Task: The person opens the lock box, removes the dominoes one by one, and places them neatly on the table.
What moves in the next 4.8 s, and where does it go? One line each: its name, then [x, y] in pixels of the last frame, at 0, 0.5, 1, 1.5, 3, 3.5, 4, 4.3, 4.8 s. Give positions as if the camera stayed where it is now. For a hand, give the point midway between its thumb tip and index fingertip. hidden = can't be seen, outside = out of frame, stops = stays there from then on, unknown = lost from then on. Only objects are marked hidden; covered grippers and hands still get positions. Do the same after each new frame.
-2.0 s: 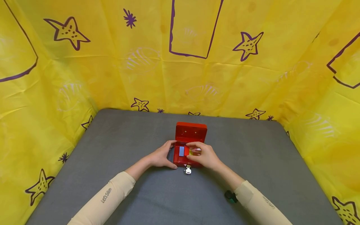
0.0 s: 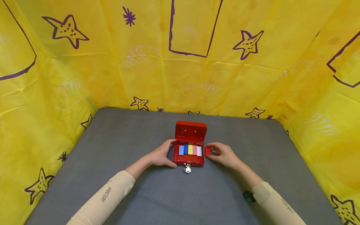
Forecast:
right hand: [206, 153] [205, 154] [204, 153] [204, 154] [207, 146] [204, 145] [196, 145] [194, 146] [188, 147]

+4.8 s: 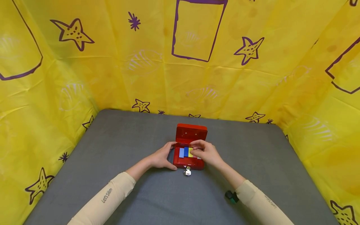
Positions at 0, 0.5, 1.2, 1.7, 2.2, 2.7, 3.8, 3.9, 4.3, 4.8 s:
right hand: [189, 150] [184, 152] [179, 155] [178, 155] [178, 156] [178, 156] [179, 154] [179, 154] [182, 153] [186, 152]

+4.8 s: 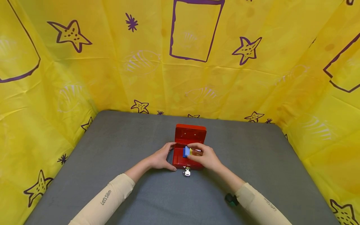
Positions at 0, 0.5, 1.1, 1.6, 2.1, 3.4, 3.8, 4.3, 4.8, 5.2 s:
light blue domino: [187, 151] [195, 151] [205, 151] [212, 152] [212, 154] hidden [211, 156] stops
right hand: [186, 153] [194, 153] [205, 152] [211, 153] [212, 155] unknown

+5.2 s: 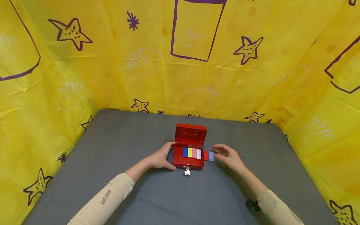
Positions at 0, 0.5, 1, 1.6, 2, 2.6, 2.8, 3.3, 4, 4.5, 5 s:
right hand: [212, 152] [209, 150] [202, 150] [193, 150] [189, 152] [185, 153] [184, 153] [182, 155] stops

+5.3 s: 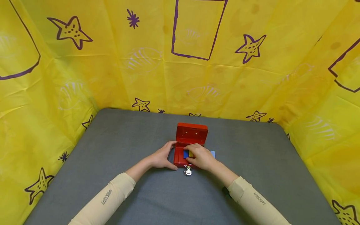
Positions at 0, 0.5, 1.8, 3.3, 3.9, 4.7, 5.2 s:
dark blue domino: [186, 154] [186, 154] [186, 153] [201, 150] [209, 153] [218, 155] [219, 156]
right hand: [183, 155] [183, 156] [184, 155] [201, 152] [209, 154] [217, 156] [218, 157]

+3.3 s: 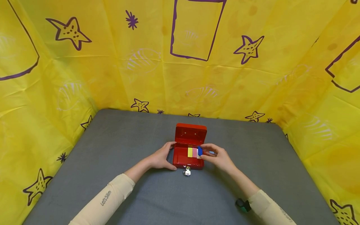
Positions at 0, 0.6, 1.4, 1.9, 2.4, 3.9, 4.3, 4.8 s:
dark blue domino: [200, 151] [208, 153] [216, 156] [218, 156] stops
right hand: [199, 152] [208, 154] [216, 156] [217, 157] [217, 158] [217, 155] [215, 153] [210, 151]

